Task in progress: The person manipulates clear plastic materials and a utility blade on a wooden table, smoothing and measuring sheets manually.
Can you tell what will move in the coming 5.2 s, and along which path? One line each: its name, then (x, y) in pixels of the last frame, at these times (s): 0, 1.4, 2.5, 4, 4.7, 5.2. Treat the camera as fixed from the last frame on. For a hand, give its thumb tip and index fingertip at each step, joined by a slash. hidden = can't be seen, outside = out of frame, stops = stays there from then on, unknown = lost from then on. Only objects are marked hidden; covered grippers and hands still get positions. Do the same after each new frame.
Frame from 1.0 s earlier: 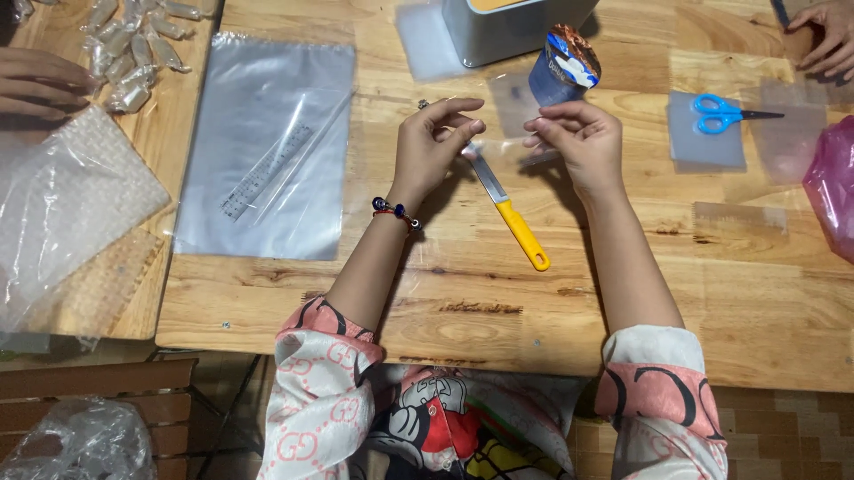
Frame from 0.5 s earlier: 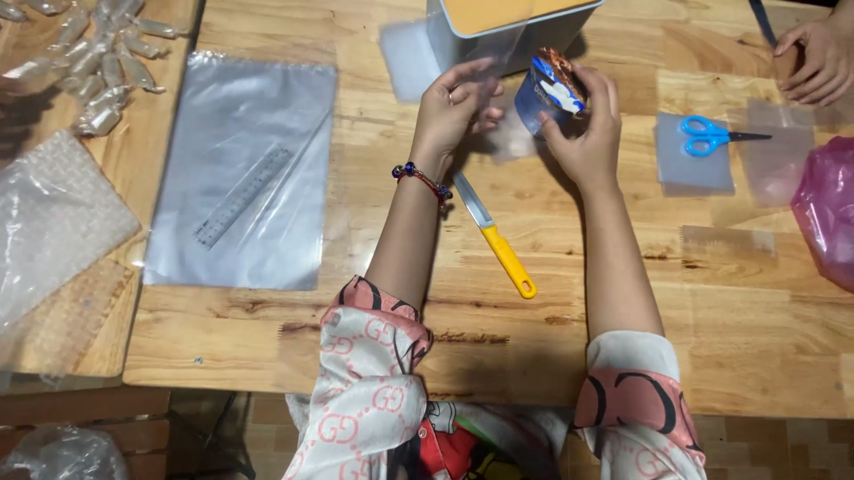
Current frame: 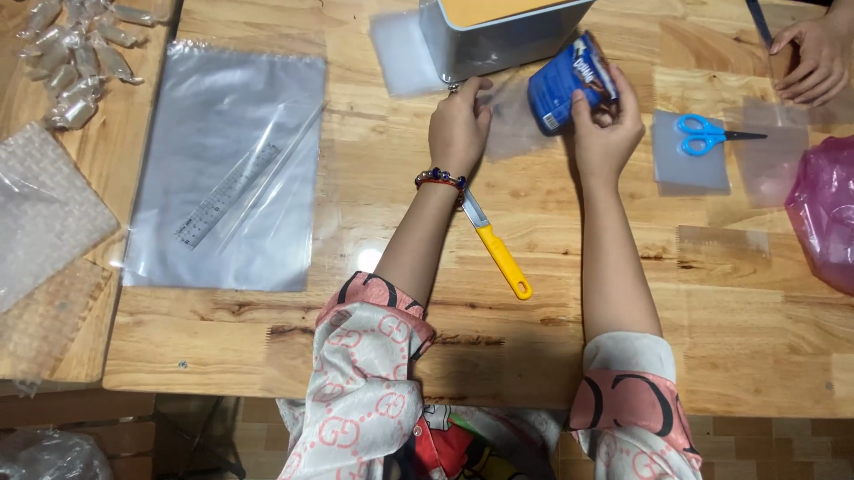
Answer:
blue dessert cup with foil lid: (571, 85) (544, 94) stops
small clear ruler: (229, 196) (229, 196) (236, 195) (198, 174) (213, 168) (213, 168)
small clear plastic square: (510, 107) (497, 120) stops
clear plastic strip: (264, 184) (264, 184) (264, 184) (252, 154) (268, 151) (425, 20)
left hand: (481, 112)/(490, 88) (160, 135)/(173, 133) (218, 149)/(205, 160) (170, 173)/(152, 156) (208, 202)/(209, 195) (233, 222)/(188, 168)
right hand: (578, 94)/(611, 67) (586, 113)/(636, 77) (573, 124)/(578, 102) (278, 173)/(279, 153) (298, 156)/(299, 150) (449, 38)/(438, 28)

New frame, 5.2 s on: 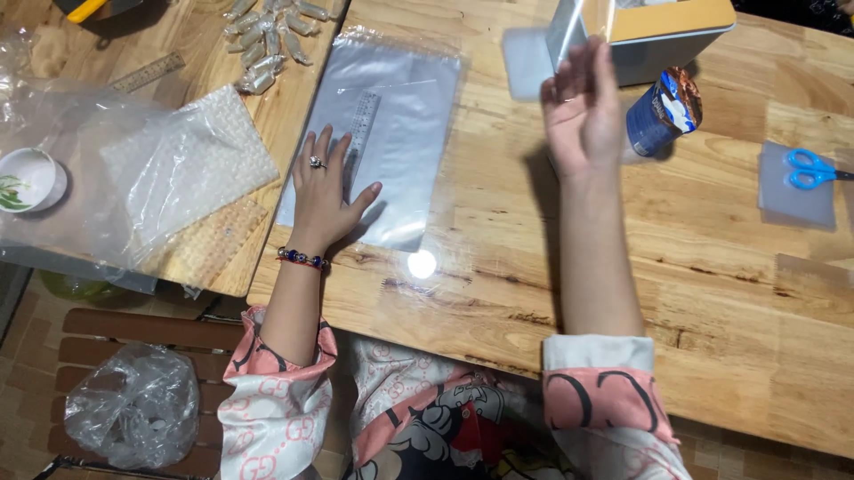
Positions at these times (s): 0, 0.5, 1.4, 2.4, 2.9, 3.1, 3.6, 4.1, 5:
clear plastic strip: (587, 33) (582, 203) (553, 220) (545, 209) (539, 220) (534, 228) (531, 228) stops
left hand: (379, 185)/(350, 136) (556, 215)/(568, 186) (528, 219)/(532, 201) (517, 234)/(537, 210) (494, 214)/(487, 175) (484, 203)/(474, 163) (495, 171)/(490, 163) (489, 222)/(499, 165) (515, 253)/(524, 208)
right hand: (603, 51)/(593, 41) (606, 218)/(609, 200) (565, 245)/(583, 207) (556, 234)/(551, 230) (546, 245)/(542, 232) (542, 253)/(536, 245) (536, 253)/(529, 243) (533, 255)/(527, 241) (533, 253)/(536, 242)

